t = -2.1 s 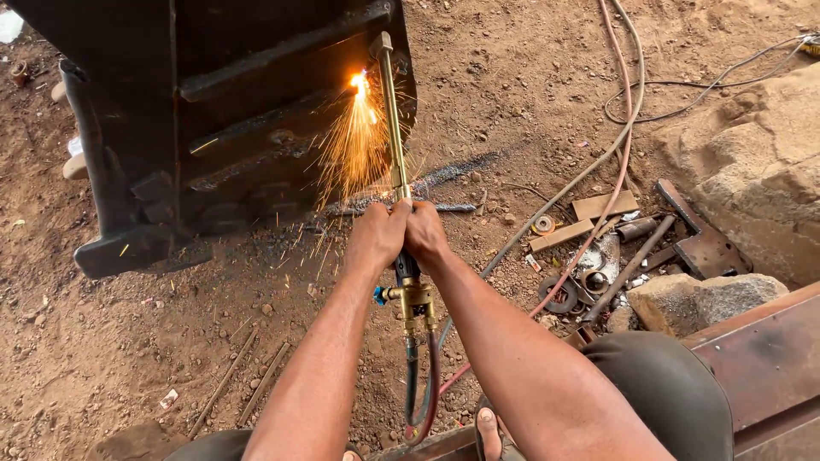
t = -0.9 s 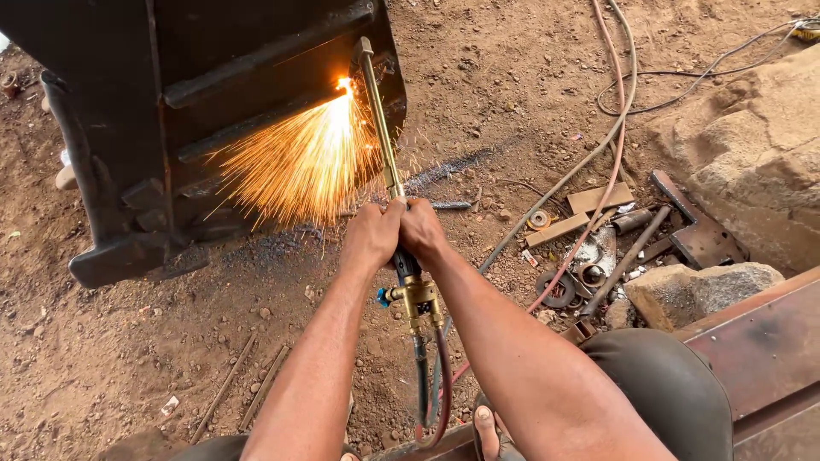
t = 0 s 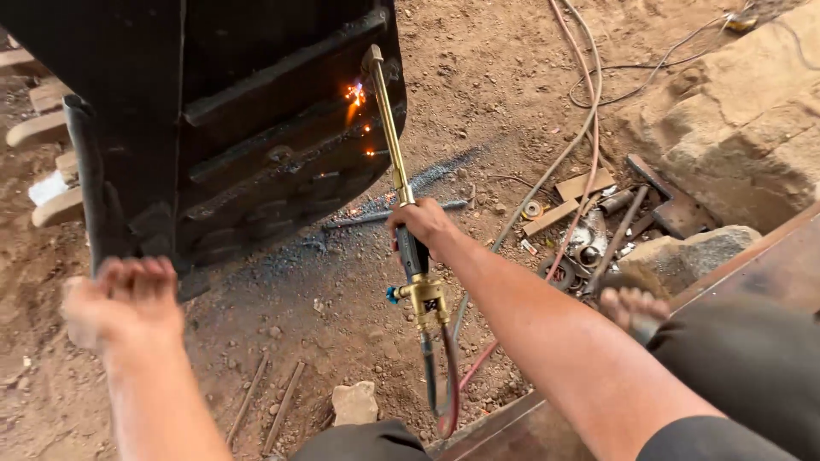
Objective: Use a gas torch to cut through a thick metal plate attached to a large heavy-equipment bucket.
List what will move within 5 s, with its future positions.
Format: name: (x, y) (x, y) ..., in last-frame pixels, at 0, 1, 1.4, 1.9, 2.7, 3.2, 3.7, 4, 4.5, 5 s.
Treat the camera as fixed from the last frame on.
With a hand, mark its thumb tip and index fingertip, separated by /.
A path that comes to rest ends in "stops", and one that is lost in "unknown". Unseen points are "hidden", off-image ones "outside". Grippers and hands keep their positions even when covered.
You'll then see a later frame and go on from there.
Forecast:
brass gas cutting torch: (407, 200) (376, 196) (375, 197) (374, 202) (372, 206) stops
left hand: (131, 242)/(155, 231) (397, 193)/(375, 215) (389, 198)/(385, 218) (389, 205)/(383, 222) (385, 212)/(383, 224) (385, 214)/(382, 227) (384, 218)/(380, 232) stops
right hand: (387, 222)/(390, 223) (372, 221)/(373, 230) (374, 216)/(380, 231) (375, 224)/(383, 233) (372, 230)/(382, 241) stops

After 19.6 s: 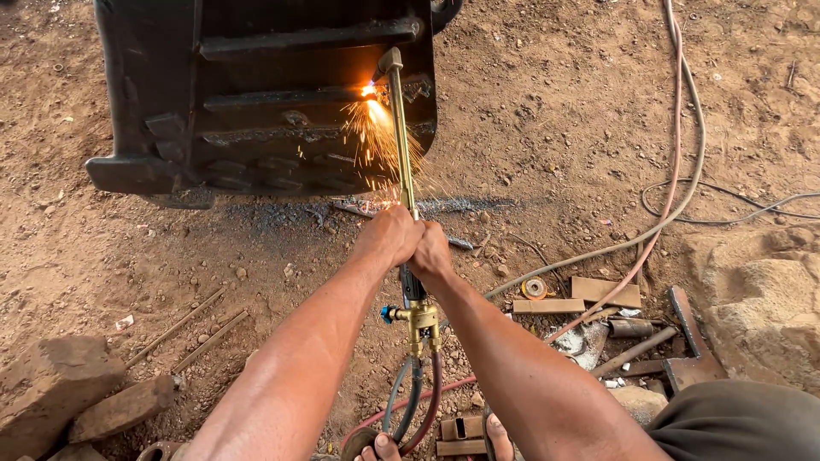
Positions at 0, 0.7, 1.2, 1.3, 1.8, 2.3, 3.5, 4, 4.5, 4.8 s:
brass gas cutting torch: (410, 205) (409, 206) (407, 206) (406, 206) (404, 207) (402, 207) (424, 189) (426, 191) stops
left hand: (416, 225)/(406, 239) (416, 226)/(404, 236) (416, 227)/(405, 240) (415, 226)/(404, 240) (412, 226)/(404, 240) (408, 227)/(403, 238) (439, 198)/(430, 210) (438, 203)/(428, 215) stops
right hand: (395, 228)/(403, 238) (395, 229)/(402, 242) (395, 230)/(401, 242) (396, 230)/(401, 243) (394, 225)/(399, 243) (389, 228)/(398, 245) (406, 207)/(412, 229) (413, 208)/(420, 230) stops

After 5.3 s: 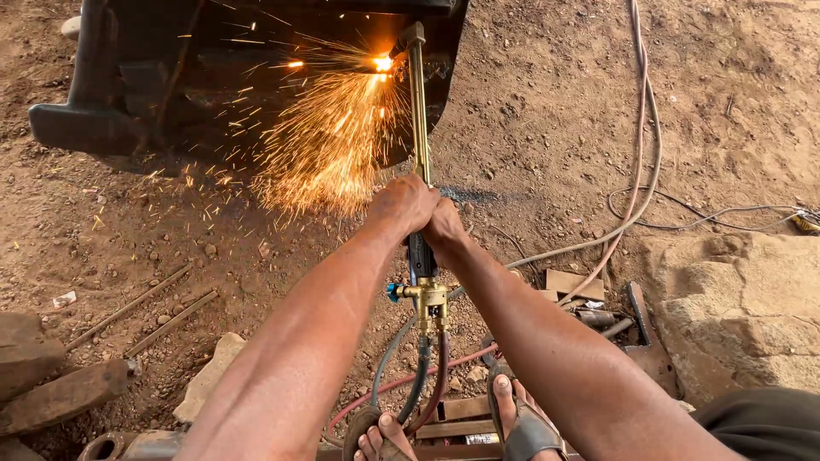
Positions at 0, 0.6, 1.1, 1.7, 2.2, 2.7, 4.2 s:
left hand: (436, 194)/(418, 207) (436, 195)/(417, 203) (435, 196)/(415, 202) (433, 197)/(416, 202) (430, 198)/(415, 204) (428, 199)/(412, 205) (424, 200)/(391, 178)
right hand: (411, 194)/(411, 219) (409, 202)/(411, 219) (409, 201)/(412, 219) (409, 204)/(409, 221) (406, 206)/(407, 221) (404, 203)/(406, 222) (394, 213)/(402, 221)

